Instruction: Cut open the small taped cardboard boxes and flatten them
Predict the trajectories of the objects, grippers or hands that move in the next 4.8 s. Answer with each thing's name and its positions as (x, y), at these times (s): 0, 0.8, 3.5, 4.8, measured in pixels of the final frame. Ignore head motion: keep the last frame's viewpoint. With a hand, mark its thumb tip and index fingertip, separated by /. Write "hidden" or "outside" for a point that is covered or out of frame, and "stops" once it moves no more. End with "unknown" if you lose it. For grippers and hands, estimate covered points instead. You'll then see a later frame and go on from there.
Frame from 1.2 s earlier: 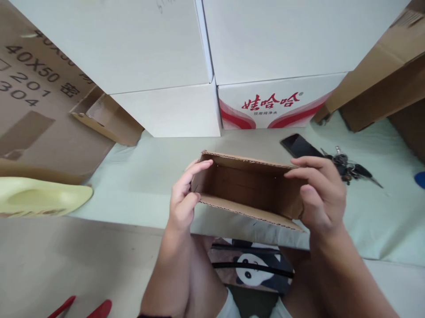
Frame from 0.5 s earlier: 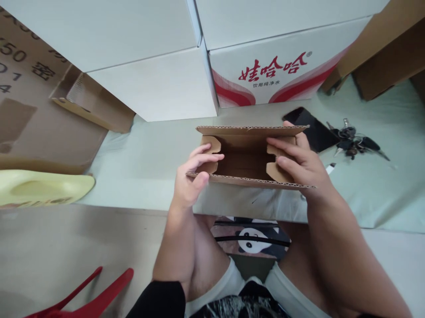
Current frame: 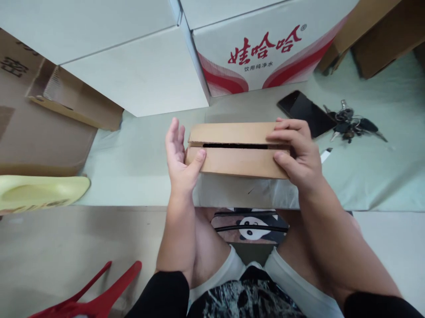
left hand: (206, 155)/(184, 126) (200, 143)/(202, 145) (207, 161)/(211, 157) (239, 162)/(245, 148)
right hand: (270, 155)/(267, 134) (254, 200)/(259, 166) unknown

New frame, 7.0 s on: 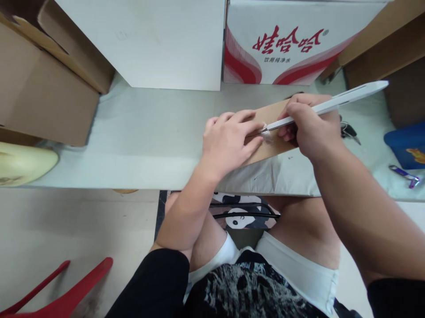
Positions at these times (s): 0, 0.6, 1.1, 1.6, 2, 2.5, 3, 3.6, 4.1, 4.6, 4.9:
white pen-shaped craft knife: (327, 106) (319, 110) (327, 106) (327, 107) (319, 107) (338, 107) (330, 107) (337, 103) (333, 106) (319, 110) (355, 104)
left hand: (259, 137)/(263, 128) (259, 137)/(265, 130) (260, 137)/(265, 131) (260, 137)/(264, 130) (259, 137)/(265, 130) (259, 138)/(263, 129) (259, 138)/(263, 131) (264, 156)/(267, 144) (264, 156)/(268, 144) (264, 155)/(268, 143) (263, 152)/(270, 136)
right hand: (286, 113)/(281, 122) (278, 115)/(278, 127) (290, 113)/(285, 123) (288, 112)/(285, 122) (283, 116)/(282, 127) (296, 114)/(292, 122) (291, 114)/(287, 125) (293, 112)/(289, 120) (290, 111)/(287, 121) (284, 116)/(286, 126) (312, 105)/(309, 113)

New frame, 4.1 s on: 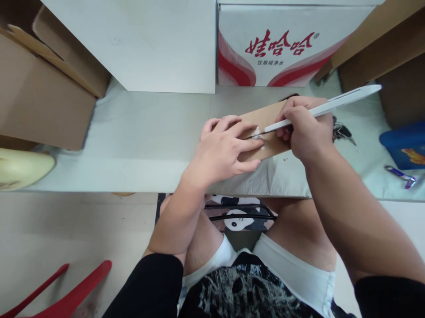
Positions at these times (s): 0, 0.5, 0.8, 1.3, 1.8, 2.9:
small taped cardboard box: (258, 134) (257, 134) (259, 134) (259, 145) (259, 161) (276, 203)
white pen-shaped craft knife: (321, 110) (308, 113) (343, 108) (373, 156) hidden (358, 203)
left hand: (256, 159)/(260, 146) (257, 158)/(261, 146) (255, 155)/(263, 139) (234, 148)/(227, 130) (225, 148)/(224, 137) (241, 200)/(234, 155)
right hand: (281, 114)/(278, 124) (275, 119)/(276, 129) (302, 108)/(298, 116) (379, 141)/(366, 149) (303, 162)/(301, 152) (310, 231)/(296, 212)

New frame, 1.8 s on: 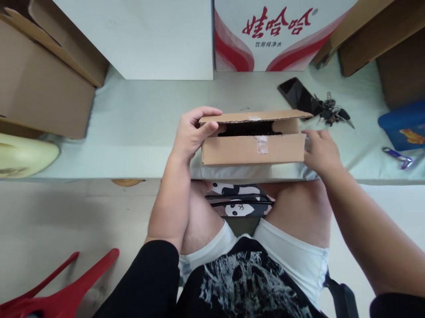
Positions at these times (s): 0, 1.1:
small taped cardboard box: (254, 138) (271, 181)
left hand: (220, 122)/(221, 119) (238, 180)/(230, 135)
right hand: (299, 146)/(299, 137) (304, 206)/(290, 189)

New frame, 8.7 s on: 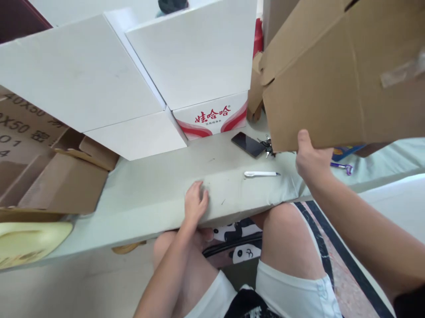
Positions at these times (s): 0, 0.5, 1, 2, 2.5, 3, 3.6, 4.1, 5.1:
small taped cardboard box: (345, 75) (278, 65) (269, 82) (254, 109) stops
small brown cardboard box: (63, 184) (63, 184) (63, 184) (63, 184) (63, 184) (112, 184) (178, 184) (193, 179) (203, 175)
left hand: (205, 191)/(204, 183) (210, 193)/(208, 185) (209, 193)/(206, 185) (208, 194)/(211, 187) (87, 197)/(74, 193) unknown
right hand: (299, 131)/(308, 125) (263, 98)/(265, 94) unknown

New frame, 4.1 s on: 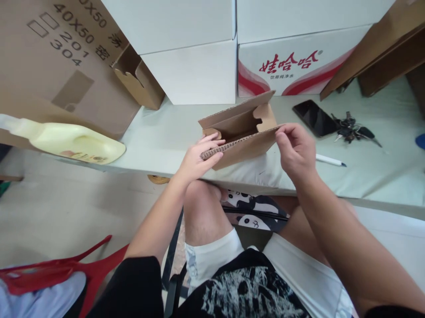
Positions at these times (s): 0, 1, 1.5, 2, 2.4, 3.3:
small brown cardboard box: (240, 134) (246, 136) (248, 140) (249, 149) (251, 154) (251, 155)
left hand: (224, 153)/(223, 151) (225, 144)/(208, 120) (225, 141)/(220, 135) (222, 151)/(221, 137) (224, 160)/(224, 139) (227, 154)/(221, 144)
right hand: (282, 132)/(280, 133) (271, 138)/(291, 102) (278, 139)/(271, 128) (269, 166)/(275, 136) (270, 173)/(274, 142) (270, 173)/(278, 144)

